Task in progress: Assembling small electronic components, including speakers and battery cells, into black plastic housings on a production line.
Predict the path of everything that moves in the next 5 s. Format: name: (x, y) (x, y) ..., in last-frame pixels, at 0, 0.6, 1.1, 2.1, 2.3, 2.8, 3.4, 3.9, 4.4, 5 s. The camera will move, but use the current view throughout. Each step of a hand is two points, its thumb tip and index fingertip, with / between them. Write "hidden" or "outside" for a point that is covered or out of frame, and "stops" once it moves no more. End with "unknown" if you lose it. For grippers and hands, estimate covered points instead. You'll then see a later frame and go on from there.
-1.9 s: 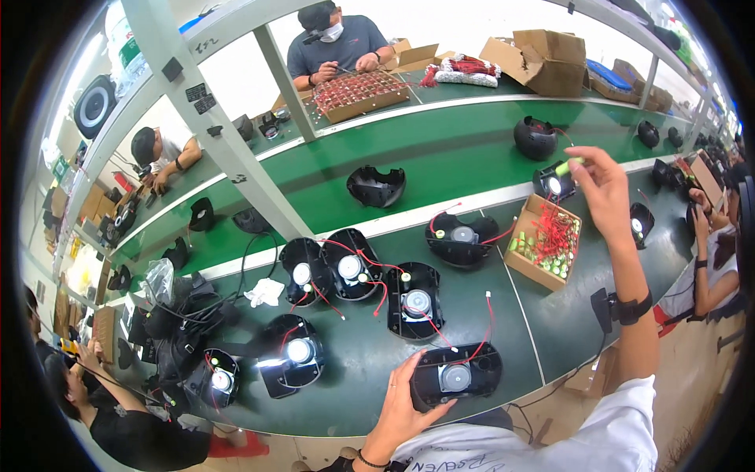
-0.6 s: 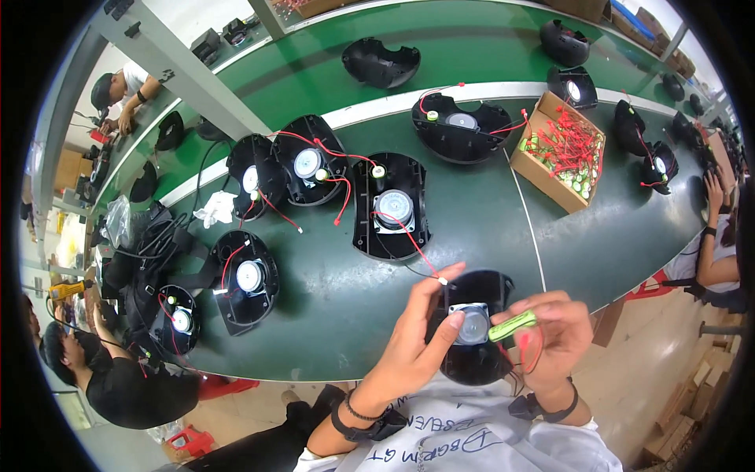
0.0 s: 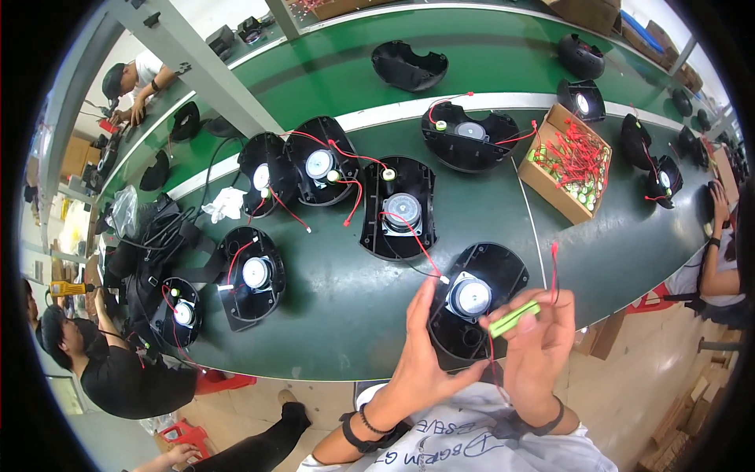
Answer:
black housing with speaker: (474, 301) (487, 296) (491, 294) (455, 305) (449, 304) (450, 308) (478, 295) (453, 304) (463, 290) (488, 285)
green battery with red wire: (513, 319) (471, 327) (472, 330) (439, 318) (435, 318) (433, 318) (465, 298) hidden hidden hidden
left hand: (482, 362)/(432, 286) (476, 343)/(450, 260) (476, 350)/(465, 266) (415, 396)/(391, 351) (419, 353)/(410, 324) (431, 345)/(423, 340) (454, 326)/(455, 319) (461, 332)/(434, 260) (442, 316)/(421, 277) (459, 342)/(432, 283)
right hand: (519, 318)/(538, 295) (478, 334)/(481, 326) (477, 351)/(478, 331) (462, 336)/(443, 272) (459, 337)/(440, 275) (461, 333)/(447, 273) (471, 321)/(476, 251) (449, 324)/(458, 252) (475, 349)/(485, 282) (493, 337)/(494, 320)

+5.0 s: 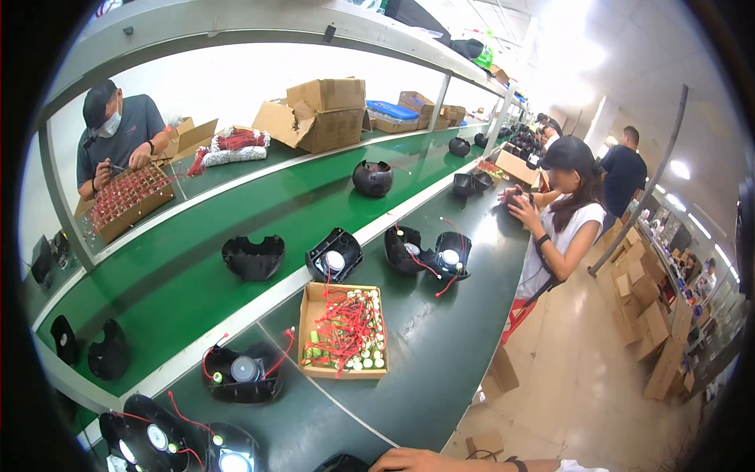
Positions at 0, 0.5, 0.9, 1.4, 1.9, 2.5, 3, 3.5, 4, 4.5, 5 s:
black housing with speaker: (342, 465) outside outside outside outside outside outside outside stops
green battery with red wire: hidden outside outside outside (308, 471) (311, 458) (325, 463) hidden hidden hidden hidden
empty black half shell: (254, 257) (254, 257) (254, 257) (254, 257) (254, 257) (288, 233) (275, 195) (378, 457) (381, 458) (381, 462) (377, 466)
left hand: outside outside outside outside outside/(319, 461) (319, 470)/(296, 451) outside/(294, 451) (349, 468)/(323, 431) outside/(339, 436) outside/(342, 437) (343, 470)/(341, 440)
right hand: outside outside outside outside outside (306, 248)/(307, 219) (296, 213)/(302, 199) (358, 455)/(329, 406) (355, 437)/(348, 426) (357, 453)/(357, 445) (355, 440)/(360, 439)

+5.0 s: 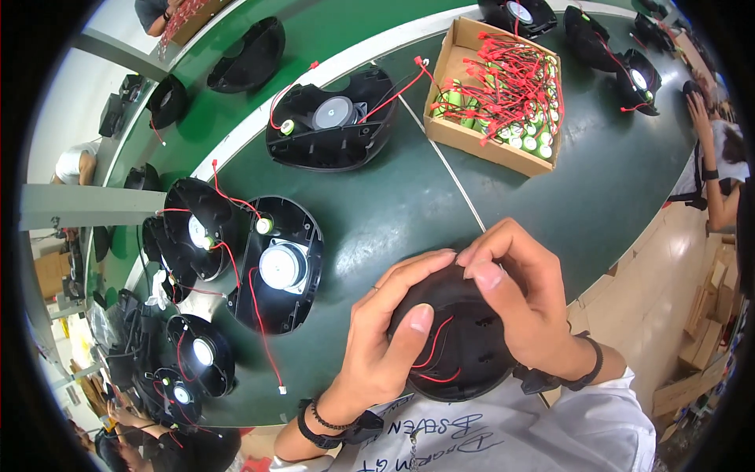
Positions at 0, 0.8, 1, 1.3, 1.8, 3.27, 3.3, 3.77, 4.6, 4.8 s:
black housing with speaker: (431, 334) (427, 304) (415, 290) (422, 301) outside outside stops
empty black half shell: (484, 336) (487, 328) (467, 315) (488, 350) outside outside stops
black housing with speaker: (168, 101) (168, 101) (168, 101) (168, 101) (153, 82) (426, 344) (426, 344) (417, 322) (429, 314) (437, 318)
green battery with red wire: hidden hidden hidden hidden hidden hidden outside (443, 334) (415, 346) (421, 346)
left hand: (428, 312)/(445, 260) (393, 283)/(427, 245) (366, 289)/(392, 247) (365, 318)/(381, 255) (172, 72)/(169, 82) (344, 336)/(311, 273) (342, 335)/(311, 269) (449, 349)/(345, 272) (437, 355)/(378, 275) (435, 358)/(384, 279)
right hand: (469, 271)/(474, 271) (531, 201)/(514, 210) (463, 323)/(491, 223) (451, 374)/(503, 201) outside unknown

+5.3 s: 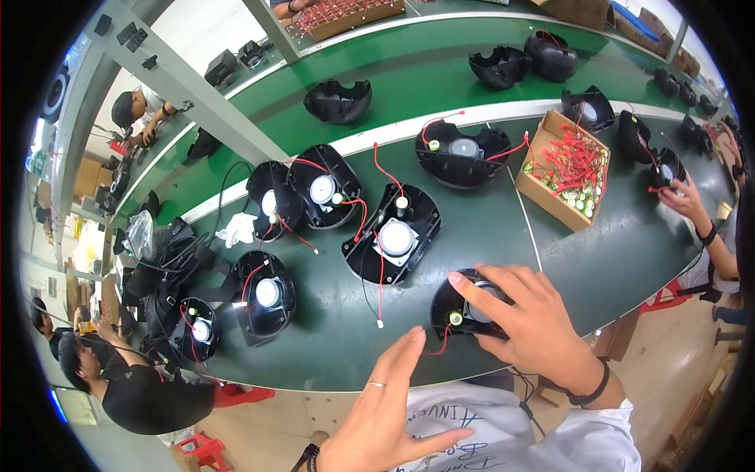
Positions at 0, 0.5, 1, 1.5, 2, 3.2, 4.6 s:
black housing with speaker: (472, 304) (467, 302) (470, 300) (473, 301) (479, 300) (455, 300) (488, 297)
green battery with red wire: (455, 319) (449, 314) (453, 311) (456, 309) (462, 308) (445, 314) (447, 285)
left hand: (462, 417)/(420, 324) (437, 340)/(431, 330) (438, 333)/(437, 326) (454, 341)/(453, 339) (453, 341)/(454, 338) (469, 321)/(423, 270) (448, 298)/(437, 273)
right hand: (487, 339)/(455, 282) (478, 335)/(457, 278) (479, 334)/(460, 275) (474, 332)/(468, 268) (471, 323)/(474, 264) (501, 327)/(495, 311) (470, 359)/(474, 349)

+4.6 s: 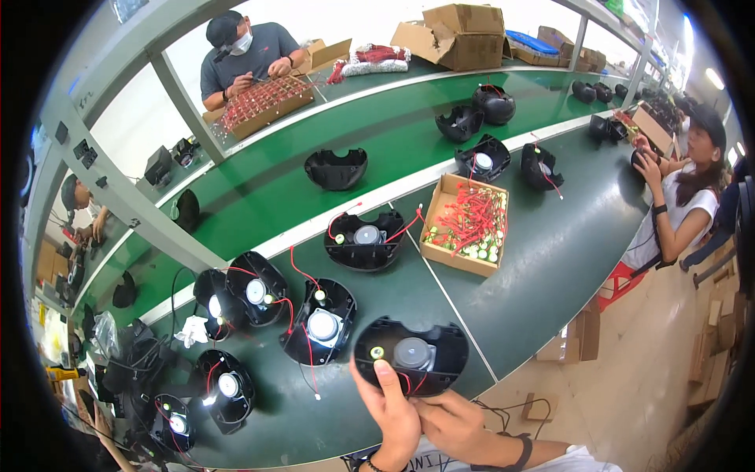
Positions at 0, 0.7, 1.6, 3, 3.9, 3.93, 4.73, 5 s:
black housing with speaker: (412, 355) (416, 357) (412, 363) (433, 374) (444, 249) (431, 214) (364, 163) (390, 129)
green battery with red wire: (376, 353) (410, 337) hidden hidden hidden hidden hidden hidden
empty black half shell: (335, 169) (346, 164) (454, 352) (446, 353) (396, 307) (356, 252) (352, 156) (306, 157)
black housing with speaker: (185, 210) (185, 210) (185, 210) (185, 210) (185, 210) (185, 210) (256, 171) (287, 243)
left hand: (378, 364)/(367, 344) (415, 345)/(390, 324) (423, 351)/(423, 314) (423, 351)/(426, 314) (406, 414)/(356, 349) (386, 404)/(331, 335) (260, 183)/(229, 181) (273, 287)/(221, 219)
right hand: (419, 409)/(416, 400) (362, 183)/(370, 161) (439, 316)/(437, 314) (457, 304)/(447, 303) (454, 338)/(434, 175) (436, 294)/(417, 142) (361, 169)/(366, 110) (368, 106)/(377, 82)

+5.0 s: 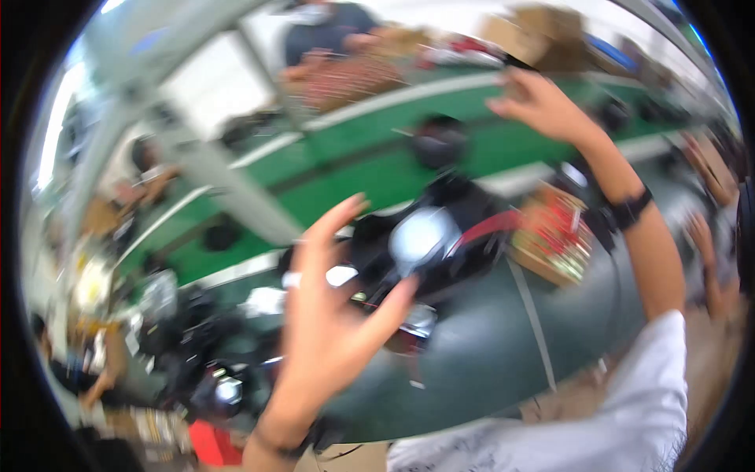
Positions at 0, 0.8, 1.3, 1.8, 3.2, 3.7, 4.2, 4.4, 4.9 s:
black housing with speaker: (427, 242) (495, 386) (480, 390) (500, 394) (493, 384) (506, 380) (503, 379) (503, 380) (517, 377)
green battery with red wire: hidden hidden hidden (555, 342) (481, 395) (487, 388) (489, 387) (488, 389) (500, 381)
left hand: (408, 283)/(361, 207) (499, 391)/(483, 359) (500, 389)/(468, 357) (519, 392)/(494, 352) (496, 423)/(461, 365) (477, 401)/(484, 383) (484, 404)/(481, 399) (489, 408)/(488, 405) (489, 413)/(490, 406)
right hand: (500, 114)/(506, 88) (564, 243)/(565, 233) unknown

